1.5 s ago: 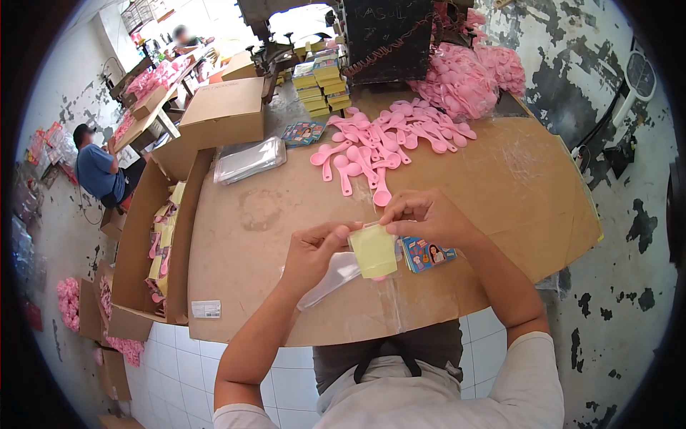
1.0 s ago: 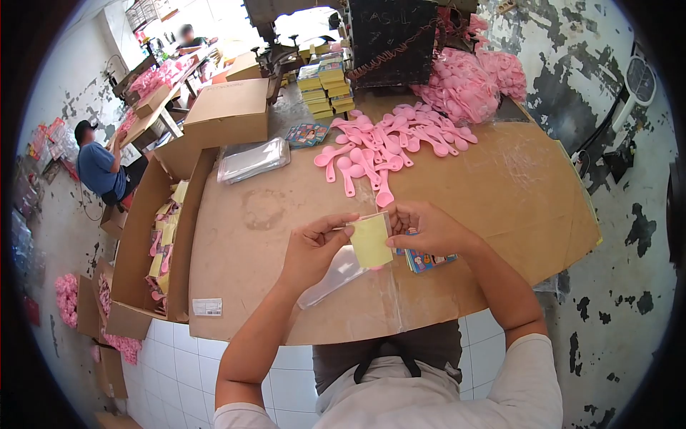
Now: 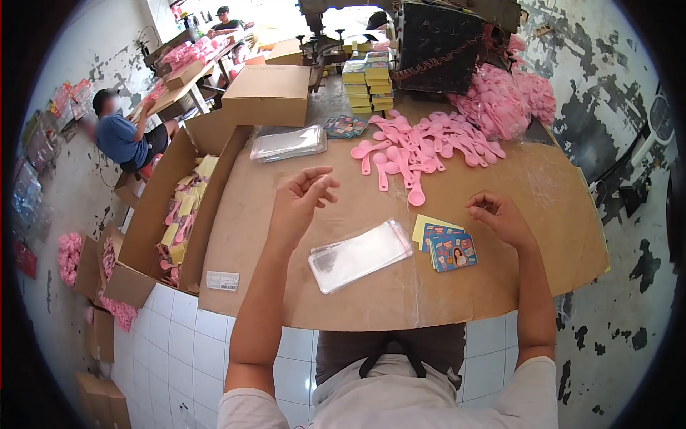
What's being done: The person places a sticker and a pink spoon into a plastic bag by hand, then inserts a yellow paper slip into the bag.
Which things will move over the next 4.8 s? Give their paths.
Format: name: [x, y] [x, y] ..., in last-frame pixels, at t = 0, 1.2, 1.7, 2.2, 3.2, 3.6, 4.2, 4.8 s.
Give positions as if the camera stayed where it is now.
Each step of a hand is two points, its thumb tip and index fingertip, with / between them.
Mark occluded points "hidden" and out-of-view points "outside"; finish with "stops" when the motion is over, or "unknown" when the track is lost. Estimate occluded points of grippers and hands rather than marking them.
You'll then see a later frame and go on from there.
clear plastic bag: [360, 255] [368, 253] [387, 244] [382, 251] [386, 251] [392, 251] [397, 257] [392, 261]
blue sticker card with yellow back: [454, 253] [417, 226] [431, 207] [415, 227] [389, 242] [393, 243] [397, 254] [399, 265]
pink plastic spoon: [416, 190] [416, 190] [416, 190] [416, 190] [449, 188] [447, 195] [420, 207] [386, 268]
left hand: [329, 181]/[332, 174] [375, 223]/[375, 217] [389, 222]/[393, 226] [395, 234]/[397, 233] [393, 225]/[395, 221] [395, 227]/[397, 223] [400, 232]/[404, 226] [401, 237]/[407, 225]
right hand: [471, 211]/[468, 207] [416, 218]/[415, 209] [429, 197]/[427, 191] [423, 222]/[416, 207] [452, 198]/[451, 197] [450, 195]/[443, 177] [428, 200]/[435, 173] [420, 233]/[414, 230]

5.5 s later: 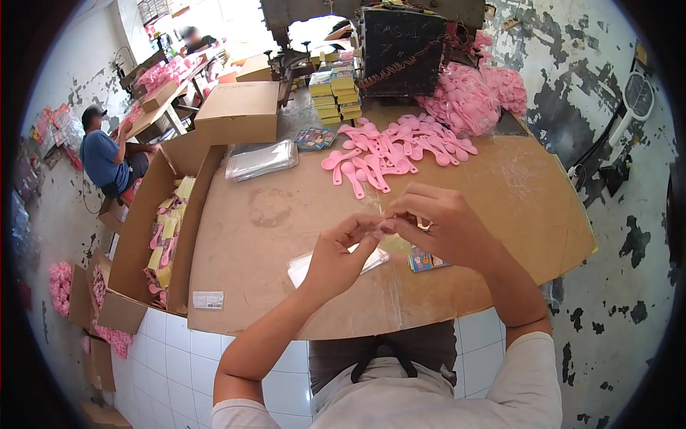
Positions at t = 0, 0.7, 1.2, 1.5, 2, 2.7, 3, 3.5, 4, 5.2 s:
clear plastic bag: [385, 236] [382, 256] [386, 264] [380, 266] [368, 247] [376, 237] [380, 242] [384, 245] [382, 243] hidden
blue sticker card with yellow back: [392, 242] [384, 265] [385, 272] [380, 273] [366, 260] [377, 239] [380, 243] [383, 247] [382, 243] hidden
pink plastic spoon: hidden hidden hidden hidden [368, 236] [379, 257] [387, 261] [391, 263] [390, 264] hidden
blue sticker card with yellow back: [428, 260] [428, 260] [428, 260] [428, 260] [428, 260] [428, 260] [428, 260] [428, 260] [428, 260] [426, 233]
left hand: [381, 235]/[385, 222] [386, 236]/[383, 214] [393, 238]/[391, 215] [390, 240]/[389, 218] [363, 224]/[361, 207] [359, 216]/[364, 210] [363, 225]/[367, 217] [365, 230]/[373, 220] [364, 229]/[370, 219] [354, 244]/[348, 230]
right hand: [396, 224]/[394, 215] [397, 224]/[397, 211] [406, 222]/[407, 211] [403, 213]/[405, 205] [536, 174]/[534, 161] [383, 228]/[373, 214] [391, 221]/[385, 215] [396, 222]/[387, 217] [394, 225]/[384, 209] [429, 223]/[425, 215]

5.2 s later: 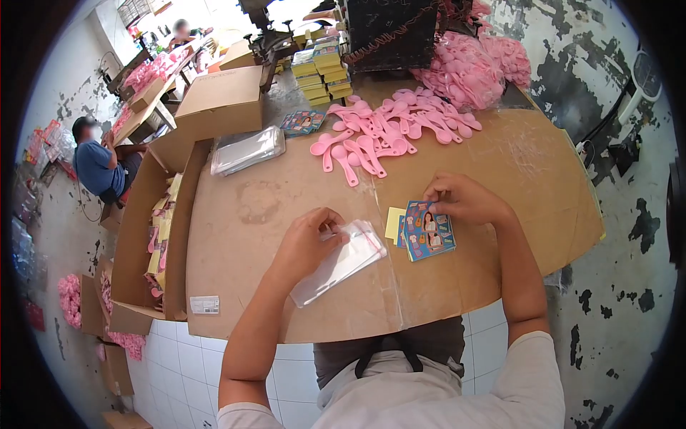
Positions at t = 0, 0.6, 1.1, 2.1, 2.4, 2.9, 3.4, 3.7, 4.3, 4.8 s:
clear plastic bag: [338, 264] [335, 261] [345, 258] [353, 259] [355, 259] [357, 256] [361, 262] [363, 266] [364, 260] [384, 227]
blue sticker card with yellow back: [428, 225] [422, 254] [392, 214] [360, 252] [359, 254] [360, 255] [365, 258] [368, 261] [368, 269] [368, 271]
pink plastic spoon: hidden hidden hidden hidden hidden [424, 145] [402, 185] [396, 202] [367, 259] [385, 242]
left hand: [347, 240]/[341, 224] [338, 229]/[334, 222] [356, 233]/[354, 218] [369, 242]/[366, 214] [369, 236]/[368, 214] [360, 226]/[366, 221] [370, 235]/[372, 221] [375, 239]/[377, 224] [367, 231]/[375, 218] [359, 234]/[356, 191]
right hand: [431, 212]/[426, 203] [426, 244]/[425, 241] [404, 205]/[394, 193] [389, 223]/[384, 216] [431, 131]/[434, 127] [428, 146]/[431, 139] [402, 175]/[394, 159] [399, 189]/[393, 170] [399, 200]/[385, 187] [393, 222]/[389, 214]

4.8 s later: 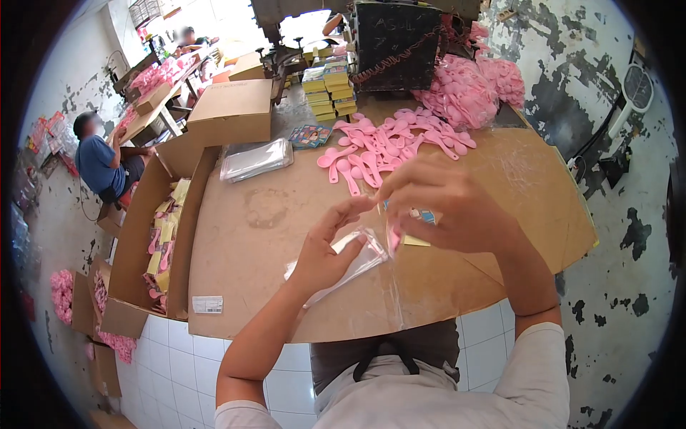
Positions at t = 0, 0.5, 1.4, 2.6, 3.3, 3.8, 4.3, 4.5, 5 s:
clear plastic bag: [390, 226] [378, 249] [365, 240] [378, 242] [380, 243] [346, 206] hidden hidden hidden
blue sticker card with yellow back: [375, 266] [379, 263] [366, 254] [378, 244] [380, 244] [346, 209] hidden hidden hidden
blue sticker card with yellow back: [420, 216] [420, 216] [420, 216] [420, 216] [420, 216] [420, 216] [413, 214] [414, 208] [385, 254]
left hand: [367, 235]/[364, 196] [372, 230]/[375, 209] [357, 223]/[359, 197] [358, 221]/[365, 213] [358, 224]/[366, 213] [321, 211]/[324, 202] [354, 248]/[347, 231] [350, 242]/[344, 233] [340, 223]/[340, 225]
right hand: [400, 219]/[397, 211] [398, 204]/[398, 190] [533, 161]/[529, 150] [391, 216]/[384, 211] [394, 222]/[385, 212] [401, 214]/[391, 198] [419, 214]/[415, 200] [420, 207]/[418, 198] [392, 256]/[378, 253]

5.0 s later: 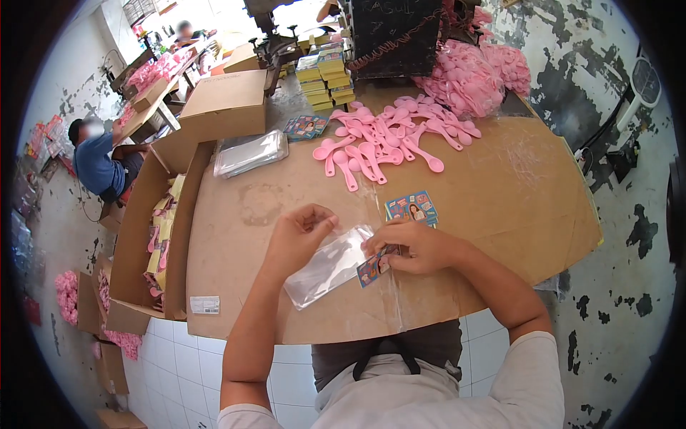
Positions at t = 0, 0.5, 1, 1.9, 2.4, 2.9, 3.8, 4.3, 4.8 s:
clear plastic bag: [330, 266] [342, 264] [352, 265] [357, 263] [366, 273] [367, 274] [344, 278] [367, 239] [370, 251]
blue sticker card with yellow back: [378, 264] [388, 211] [382, 242] [363, 255] [371, 264] [373, 264] [342, 287] [357, 256] [354, 281]
pink plastic spoon: [426, 157] [426, 157] [426, 157] [425, 158] [405, 206] [393, 211] [341, 284] [368, 260] hidden
left hand: [335, 221]/[335, 222] [359, 236]/[359, 229] [368, 245]/[367, 220] [364, 233]/[365, 216] [377, 247]/[381, 228] [375, 242]/[380, 230] [366, 243]/[380, 227] [366, 239]/[371, 211] [361, 231]/[370, 212]
right hand: [391, 256]/[375, 253] [398, 211]/[392, 190] [393, 233]/[382, 221] [434, 172]/[434, 161] [405, 200]/[405, 163] [395, 212]/[404, 175] [382, 243]/[376, 236] [384, 220]/[380, 211] [378, 214]/[377, 196]

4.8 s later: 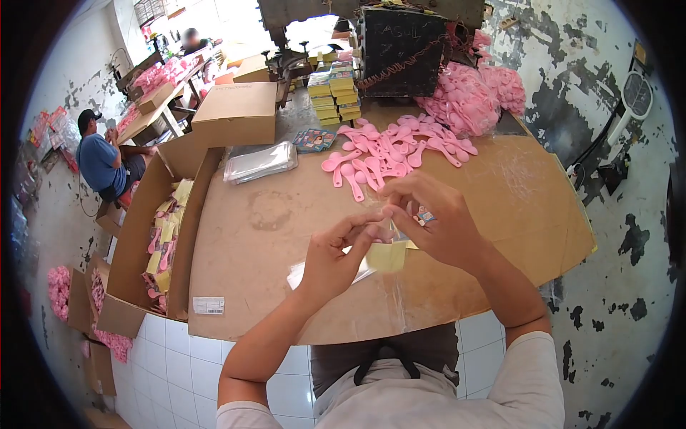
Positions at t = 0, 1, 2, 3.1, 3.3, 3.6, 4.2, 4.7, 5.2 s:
clear plastic bag: [386, 245] [371, 246] [387, 245] [387, 244] [382, 236] [255, 164] hidden hidden hidden
blue sticker card with yellow back: [386, 255] [371, 259] [387, 245] [387, 244] [382, 236] [251, 165] hidden hidden hidden
pink plastic spoon: hidden hidden [399, 262] [400, 264] [354, 222] [283, 158] hidden hidden hidden
clear plastic bag: hidden hidden [354, 269] [354, 269] [354, 269] [354, 269] [351, 266] [347, 261] [363, 257]
blue sticker card with yellow back: [416, 218] [416, 218] [416, 218] [416, 218] [416, 218] [416, 218] [417, 214] [385, 261] [400, 216]
left hand: [373, 232]/[381, 215] [361, 225]/[360, 204] [368, 227]/[373, 222] [367, 233]/[371, 222] [374, 226]/[374, 213] [245, 187]/[254, 175] [353, 245]/[347, 239] [340, 217]/[335, 210] [367, 232]/[356, 206]
right hand: [391, 215]/[391, 199] [537, 176]/[536, 160] [398, 224]/[390, 217] [399, 237]/[387, 211] [398, 242]/[384, 211] [414, 209]/[411, 195] [420, 209]/[417, 201] [388, 260]/[382, 253] [404, 216]/[399, 205]

